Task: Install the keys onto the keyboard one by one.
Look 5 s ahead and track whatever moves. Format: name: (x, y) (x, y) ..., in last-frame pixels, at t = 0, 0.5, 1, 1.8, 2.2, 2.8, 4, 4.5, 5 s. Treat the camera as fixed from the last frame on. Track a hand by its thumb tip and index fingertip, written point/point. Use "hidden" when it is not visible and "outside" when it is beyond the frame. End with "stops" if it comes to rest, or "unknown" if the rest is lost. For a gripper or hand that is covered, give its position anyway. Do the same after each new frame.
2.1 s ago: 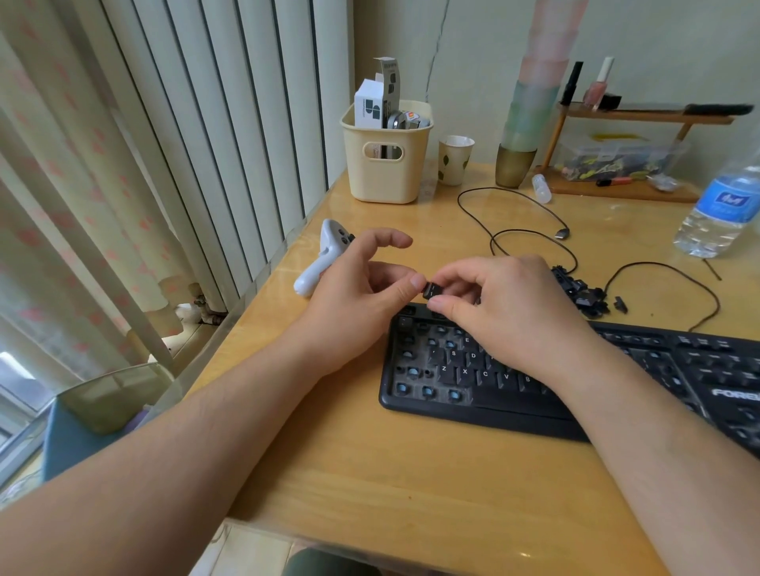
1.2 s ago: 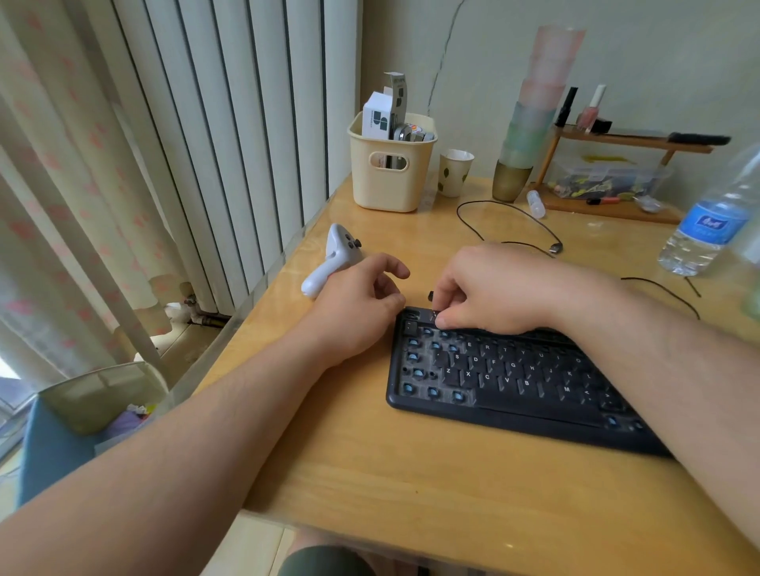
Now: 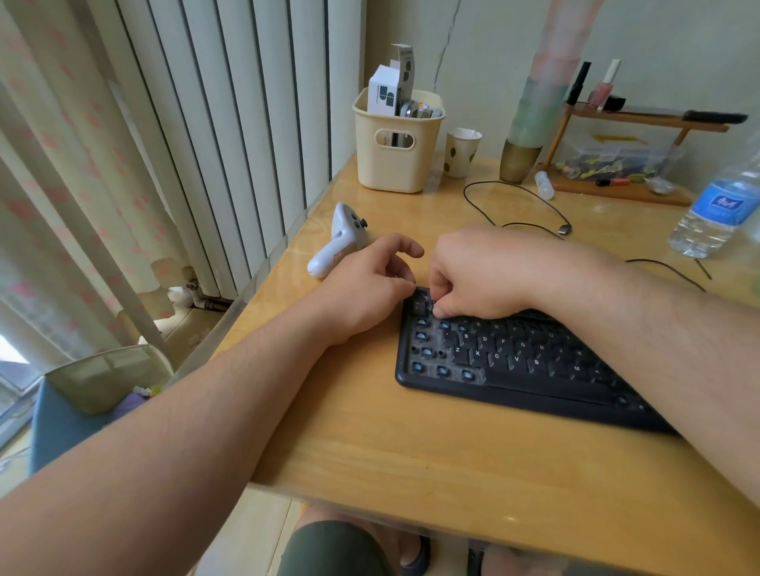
black keycap: hidden hidden hidden hidden hidden (458, 268) (466, 253) (463, 305) (467, 310)
left hand: (404, 285)/(422, 256) (422, 291)/(428, 257) (418, 281)/(423, 252) (426, 295)/(422, 244) (415, 262)/(415, 239) (444, 227)/(456, 224) (454, 248)/(460, 251) (436, 277)/(441, 276) (438, 280)/(443, 279)
right hand: (430, 312)/(438, 310) (437, 305)/(429, 299) (507, 292)/(434, 281) (476, 291)/(476, 294) (467, 289)/(463, 281) (452, 267)/(456, 265) (467, 262)/(461, 244) (456, 312)/(462, 308) (462, 318)/(467, 311)

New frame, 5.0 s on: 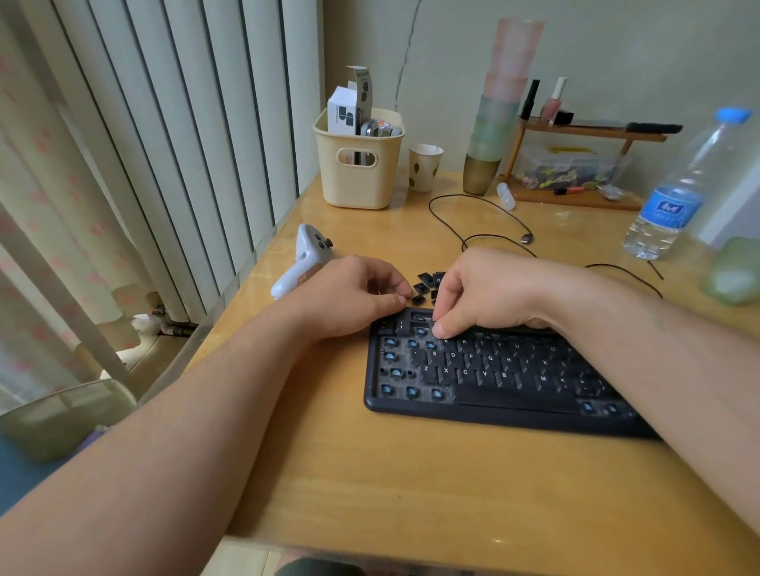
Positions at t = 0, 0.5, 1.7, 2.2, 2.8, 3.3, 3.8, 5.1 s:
right hand: (430, 335)/(435, 328) (434, 334)/(437, 330) (444, 314)/(445, 324) (440, 322)/(439, 330) (428, 329)/(427, 325) (436, 325)/(435, 327) (434, 314)/(436, 327) (432, 321)/(432, 326)

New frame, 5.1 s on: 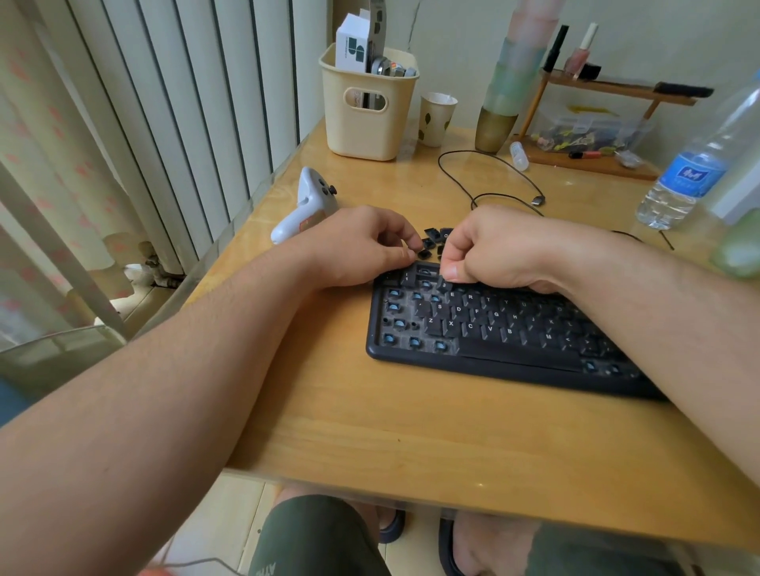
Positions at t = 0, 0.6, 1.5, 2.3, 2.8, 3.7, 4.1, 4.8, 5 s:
black keycap: hidden hidden hidden (437, 229) (437, 196) (447, 222) (448, 212) (433, 265) (428, 268)
left hand: (411, 251)/(418, 247) (412, 250)/(417, 246) (412, 250)/(419, 246) (391, 214)/(407, 213) (418, 201)/(427, 194) (437, 220)/(471, 205) (440, 208)/(437, 215) (404, 223)/(409, 223) (406, 226)/(409, 224)
right hand: (439, 274)/(439, 279) (440, 272)/(445, 282) (440, 280)/(447, 277) (440, 227)/(431, 230) (439, 198)/(431, 192) (448, 229)/(449, 196) (440, 218)/(449, 208) (428, 268)/(430, 262) (423, 273)/(423, 265)

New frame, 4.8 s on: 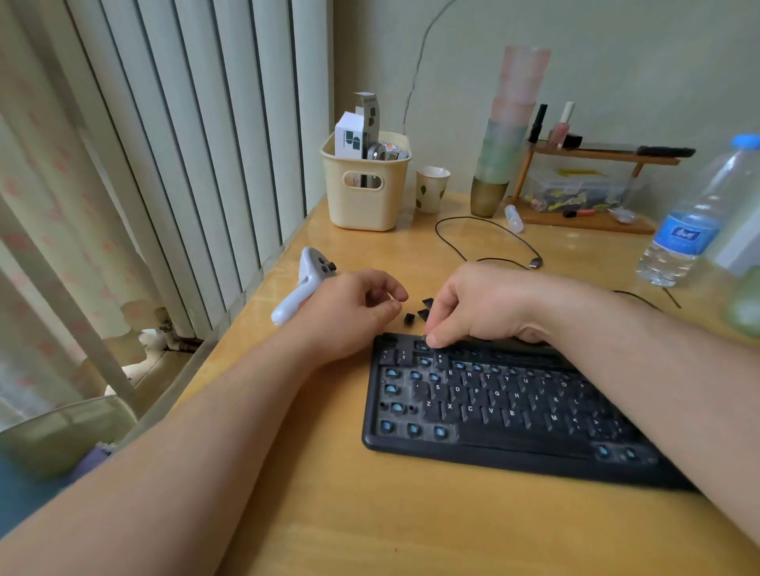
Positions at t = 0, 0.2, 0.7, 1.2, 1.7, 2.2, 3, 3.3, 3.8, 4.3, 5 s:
black keycap: (429, 342) (424, 345) (421, 345) (420, 343) (420, 343) (424, 343) (424, 344) (423, 346) (422, 346) (422, 343) (467, 299)
left hand: (399, 300)/(404, 299) (401, 302)/(405, 300) (403, 306)/(407, 302) (417, 322)/(413, 322) (417, 333)/(417, 336) (422, 339)/(416, 339) (425, 341)/(419, 340) (423, 343)/(419, 341) (420, 338)/(416, 338) (394, 299)/(401, 299) (436, 294)/(443, 294)
right hand: (424, 345)/(425, 340) (420, 351)/(419, 343) (419, 351)/(420, 344) (424, 343)/(423, 345) (432, 352)/(424, 363) (424, 342)/(425, 340) (425, 340)/(426, 347) (428, 341)/(425, 349) (424, 349)/(433, 345) (421, 344)/(431, 340) (462, 303)/(462, 285)

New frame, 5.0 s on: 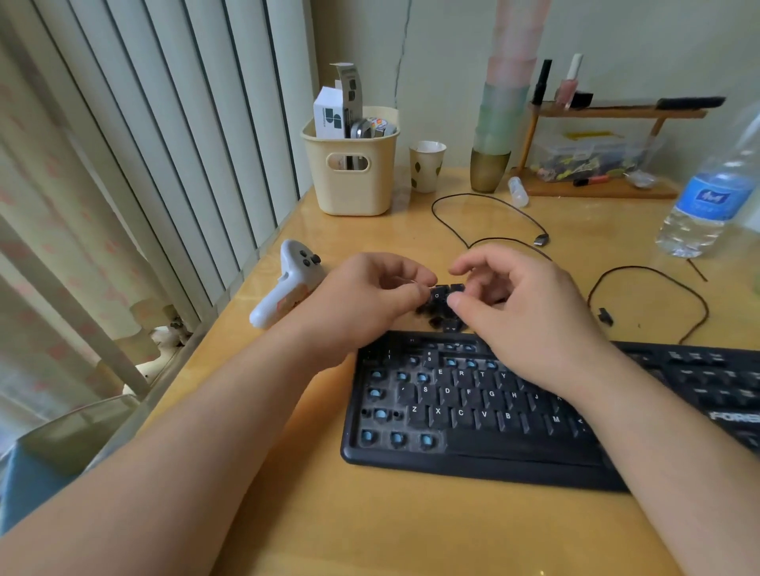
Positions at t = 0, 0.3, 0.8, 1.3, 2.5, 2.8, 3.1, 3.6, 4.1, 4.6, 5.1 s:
black keycap: (455, 291) (444, 289) (450, 292) (443, 293) (373, 338) (372, 336) (373, 336) (380, 339) stops
black keycap: hidden hidden hidden hidden hidden hidden hidden (448, 327) (451, 319) (464, 320) (466, 329)
left hand: (423, 286)/(430, 285) (440, 280)/(453, 267) (438, 295)/(447, 263) (431, 284)/(441, 279) (362, 323)/(362, 333) (369, 326)/(361, 337) (369, 326)/(361, 337) (379, 319)/(366, 323) (389, 302)/(372, 311) (411, 293)/(407, 300) (413, 295)/(410, 304)
right hand: (450, 296)/(448, 276) (440, 310)/(432, 261) (431, 310)/(447, 284) (440, 303)/(437, 287) (362, 344)/(371, 335) (368, 339)/(369, 339) (374, 348)/(373, 339) (412, 290)/(417, 283) (455, 326)/(433, 331) (459, 331)/(453, 330) (462, 330)/(461, 327)

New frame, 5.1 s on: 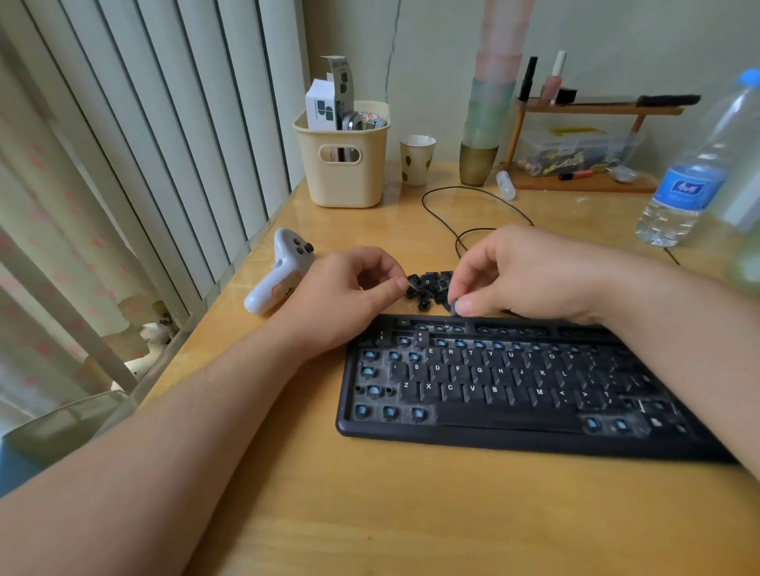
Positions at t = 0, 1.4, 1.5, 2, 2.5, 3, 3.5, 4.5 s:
black keycap: (455, 308) (441, 340) stops
black keycap: hidden hidden hidden hidden hidden (410, 291) (434, 267) (421, 283)
left hand: (404, 278)/(401, 287) (394, 280)/(392, 287) (394, 280)/(392, 287) (396, 282)/(394, 289) (399, 282)/(396, 289) (402, 279)/(400, 282) (424, 275)/(422, 275) (413, 278)/(405, 298)
right hand: (450, 310)/(450, 306) (438, 336)/(432, 338) (439, 335)/(434, 338) (433, 335)/(438, 330) (445, 281)/(444, 280) (414, 292)/(407, 291) (440, 273)/(433, 256) (415, 290)/(407, 285)

